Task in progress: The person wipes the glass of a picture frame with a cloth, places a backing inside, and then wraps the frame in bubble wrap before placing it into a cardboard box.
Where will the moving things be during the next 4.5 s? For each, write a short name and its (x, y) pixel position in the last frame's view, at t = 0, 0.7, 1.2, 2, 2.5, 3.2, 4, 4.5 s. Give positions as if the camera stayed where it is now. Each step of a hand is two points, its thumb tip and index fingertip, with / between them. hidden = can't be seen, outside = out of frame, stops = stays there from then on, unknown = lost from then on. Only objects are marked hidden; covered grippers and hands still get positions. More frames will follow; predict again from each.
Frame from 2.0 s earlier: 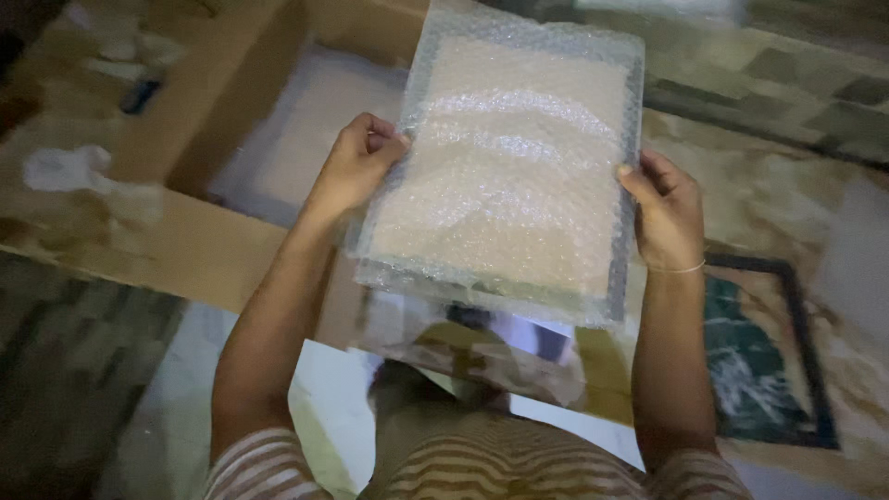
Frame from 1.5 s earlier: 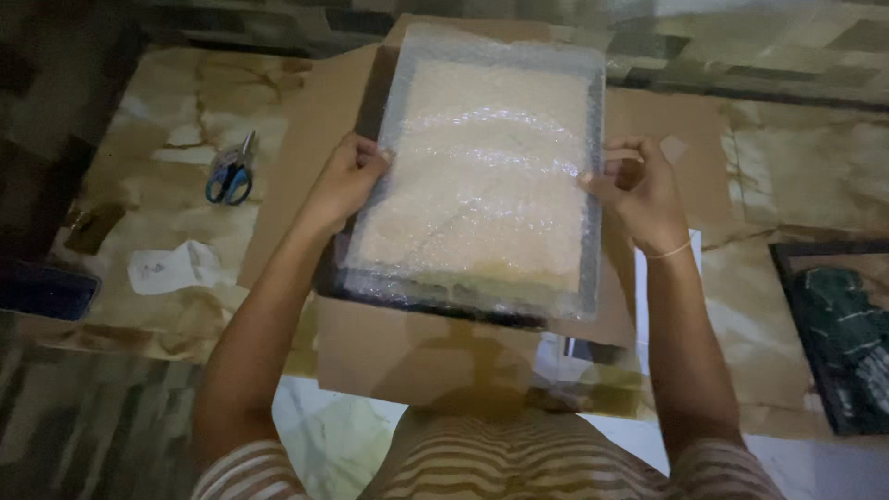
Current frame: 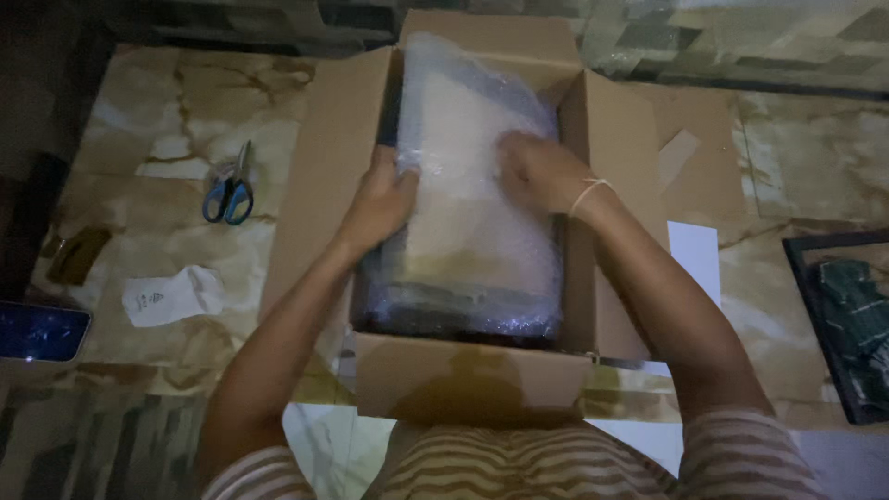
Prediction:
bubble-wrapped picture frame: (465, 192) (473, 187) (474, 197) (481, 201) (495, 213) outside stops
empty black picture frame: (858, 326) (858, 326) (858, 326) (858, 326) (858, 326) (858, 326) (805, 302) (723, 297)
green and white checked cloth: (856, 326) (856, 326) (856, 326) (856, 326) (856, 326) (856, 326) (764, 326) (664, 320)
left hand: (409, 172)/(397, 157) (408, 203)/(396, 189) (426, 265)/(418, 236) (401, 291)/(402, 284) (447, 183)/(448, 170) (600, 203)/(605, 174) (787, 294)/(765, 283) (763, 241)/(750, 235)
right hand: (505, 172)/(498, 153) (395, 136)/(398, 134) (412, 143)/(402, 120) (523, 161)/(527, 134) (500, 247)/(472, 156) (636, 198)/(635, 167) (806, 284)/(827, 244) (773, 264)/(774, 243)

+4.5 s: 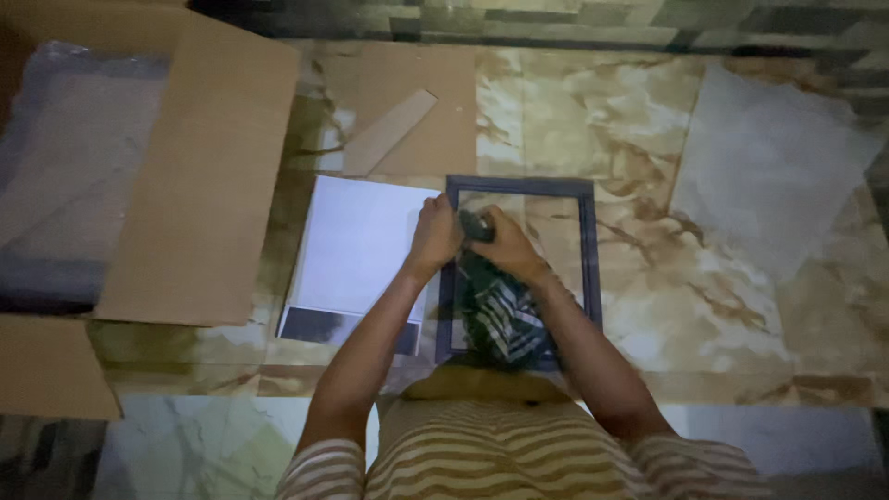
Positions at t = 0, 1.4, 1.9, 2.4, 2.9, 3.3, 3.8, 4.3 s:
empty black picture frame: (520, 272) (538, 280) (531, 281) (541, 278) (537, 276) (521, 268) (536, 273) (531, 273)
green and white checked cloth: (500, 303) (553, 215) (551, 212) (523, 206) (529, 206) (558, 205) (529, 204) (529, 205)
left hand: (459, 215)/(453, 209) (464, 209)/(461, 197) (447, 207)/(456, 205) (455, 199)/(464, 206) (456, 191)/(465, 205) (438, 194)/(446, 203) stops
right hand: (460, 237)/(472, 214) (522, 167)/(526, 175) (512, 163)/(520, 181) (467, 163)/(482, 184) (491, 155)/(503, 178) (535, 145)/(544, 175) (476, 154)/(495, 182) (484, 158)/(500, 179)

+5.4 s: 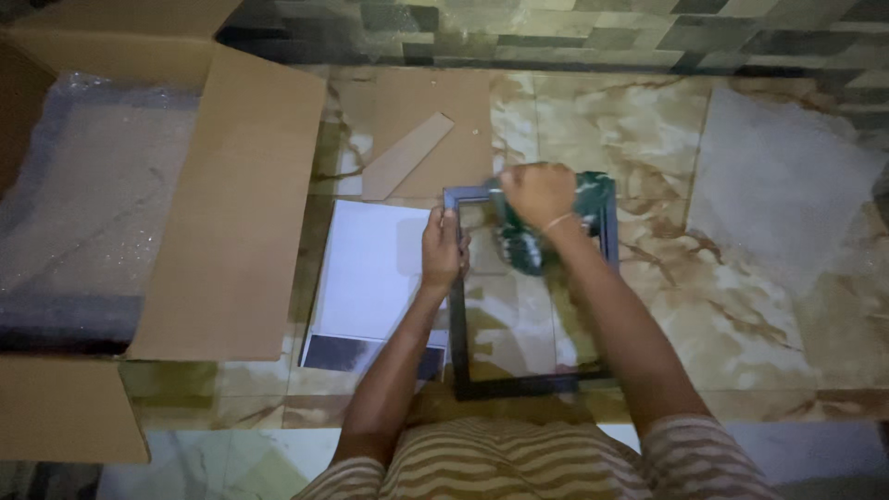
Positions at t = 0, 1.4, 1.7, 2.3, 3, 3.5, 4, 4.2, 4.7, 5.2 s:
empty black picture frame: (532, 289) (521, 257) (540, 258) (549, 265) (525, 259) (507, 254) (542, 266) (525, 262) (548, 277) (506, 263)
green and white checked cloth: (549, 222) (649, 177) (579, 220) (551, 204) (585, 200) (597, 195) (524, 201) (546, 205) (538, 216) (583, 209)
left hand: (451, 214)/(461, 218) (434, 181)/(438, 195) (431, 217)/(444, 221) (451, 205)/(465, 219) (425, 213)/(443, 229) (407, 208)/(426, 222) (433, 212)/(449, 230) (425, 216)/(439, 231) (445, 220)/(458, 239) (406, 220)/(423, 233)
right hand: (510, 172)/(523, 193) (714, 125)/(702, 132) (589, 147)/(598, 155) (463, 161)/(492, 176) (519, 158)/(531, 175) (535, 145)/(545, 162) (425, 171)/(441, 174) (455, 165)/(466, 172) (458, 177)/(470, 190) (535, 162)/(544, 182)

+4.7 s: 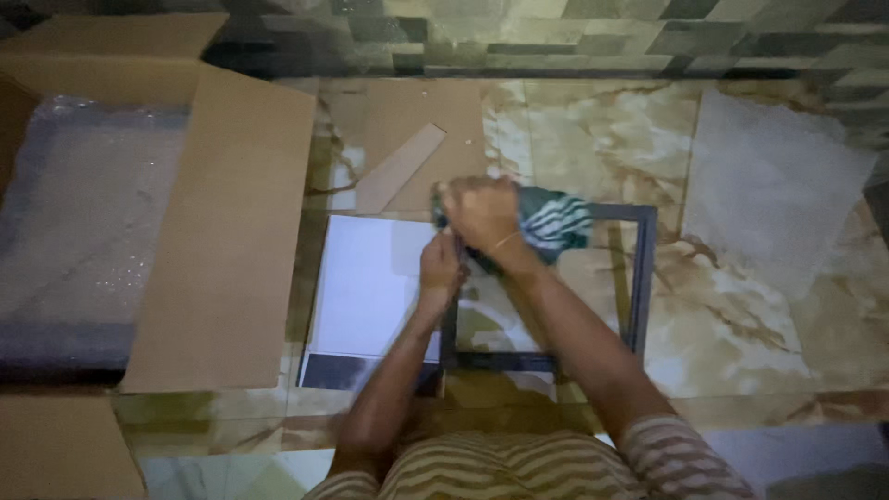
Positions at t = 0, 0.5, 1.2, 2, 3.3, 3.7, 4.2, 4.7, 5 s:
empty black picture frame: (547, 286) (504, 273) (510, 275) (517, 276) (532, 283) (513, 283) (526, 285) (508, 279) (532, 281)
green and white checked cloth: (535, 225) (580, 217) (574, 216) (576, 223) (524, 227) (582, 230) (520, 228) (581, 226) (529, 223)
left hand: (442, 231)/(456, 249) (403, 232)/(420, 245) (404, 229)/(421, 244) (412, 229)/(430, 243) (431, 234)/(444, 253) (410, 235)/(427, 250) (424, 234)/(440, 250) (407, 230)/(424, 246) (429, 230)/(444, 246)
right hand: (454, 189)/(466, 201) (531, 171)/(540, 190) (517, 176)/(529, 196) (523, 175)/(534, 197) (440, 185)/(453, 204) (545, 182)/(558, 203) (437, 187)/(449, 208) (539, 176)/(549, 199) (439, 181)/(453, 201)

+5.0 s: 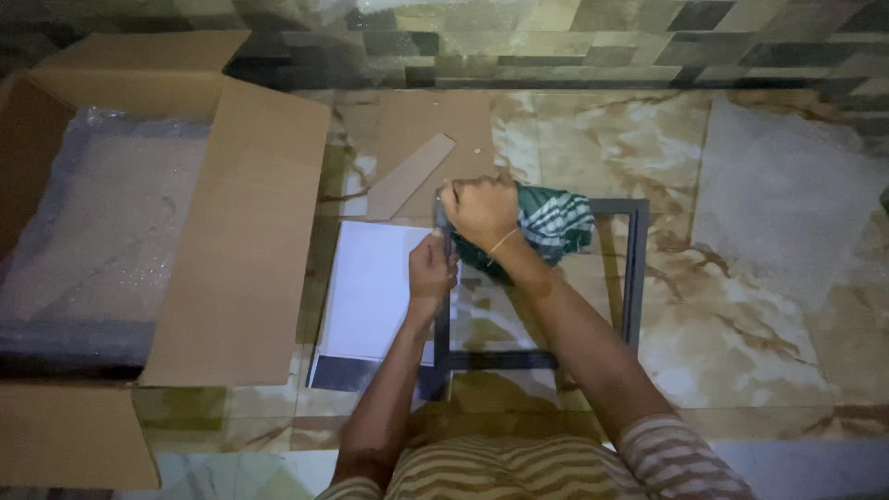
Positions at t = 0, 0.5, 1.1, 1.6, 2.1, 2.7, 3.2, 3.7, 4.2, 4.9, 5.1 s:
empty black picture frame: (540, 283) (524, 280) (527, 284) (508, 256) (527, 242) (525, 301) (512, 285) (525, 290) (486, 286) (468, 281) (477, 282)
green and white checked cloth: (538, 226) (597, 234) (541, 233) (613, 161) (580, 204) (554, 222) (562, 216) (541, 216) (539, 220) (527, 217) (525, 217)
left hand: (439, 233)/(454, 248) (424, 233)/(440, 245) (423, 242)/(437, 256) (386, 249)/(409, 261) (398, 293)/(432, 294) (457, 211)/(471, 230) (435, 206)/(448, 222) (442, 207)/(454, 224) (407, 202)/(420, 218) (390, 203)/(399, 218) (402, 205)/(412, 220)
right hand: (449, 184)/(462, 204) (559, 178)/(570, 200) (462, 194)/(477, 208) (670, 96)/(656, 119) (557, 123)/(581, 141) (469, 179)/(488, 186) (498, 171)/(512, 181) (459, 173)/(474, 186) (501, 163)/(518, 191) (492, 159)/(508, 189) (476, 159)/(489, 188)

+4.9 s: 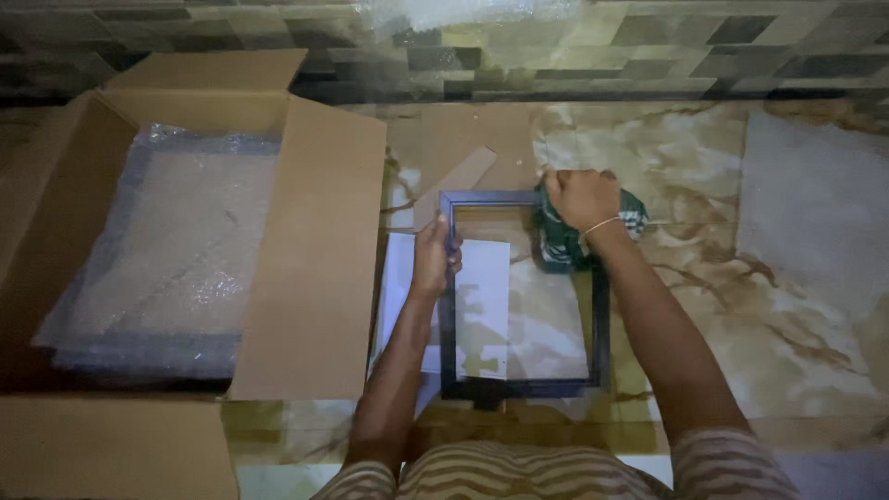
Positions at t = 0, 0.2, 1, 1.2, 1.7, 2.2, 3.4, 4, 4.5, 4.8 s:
empty black picture frame: (524, 292) (533, 293) (541, 291) (559, 295) (538, 297) (533, 299) (578, 284) (583, 309) (540, 295) (554, 295)
green and white checked cloth: (583, 229) (582, 229) (597, 228) (564, 221) (593, 235) (586, 232) (602, 236) (576, 236) (618, 250) (598, 244)
left hand: (445, 216)/(454, 231) (456, 217)/(467, 232) (464, 214)/(477, 231) (478, 215)/(488, 234) (458, 222)/(469, 229) (454, 224)/(463, 238) (442, 239)/(456, 240) (492, 233)/(503, 253) (451, 231)/(461, 248) (460, 230)/(471, 247)
right hand: (549, 172)/(563, 201) (533, 172)/(544, 200) (542, 176)/(553, 204) (478, 182)/(491, 201) (550, 181)/(561, 203) (519, 190)/(529, 198) (578, 172)/(593, 185) (494, 206)/(507, 206) (576, 199)/(589, 222) (534, 200)/(545, 222)

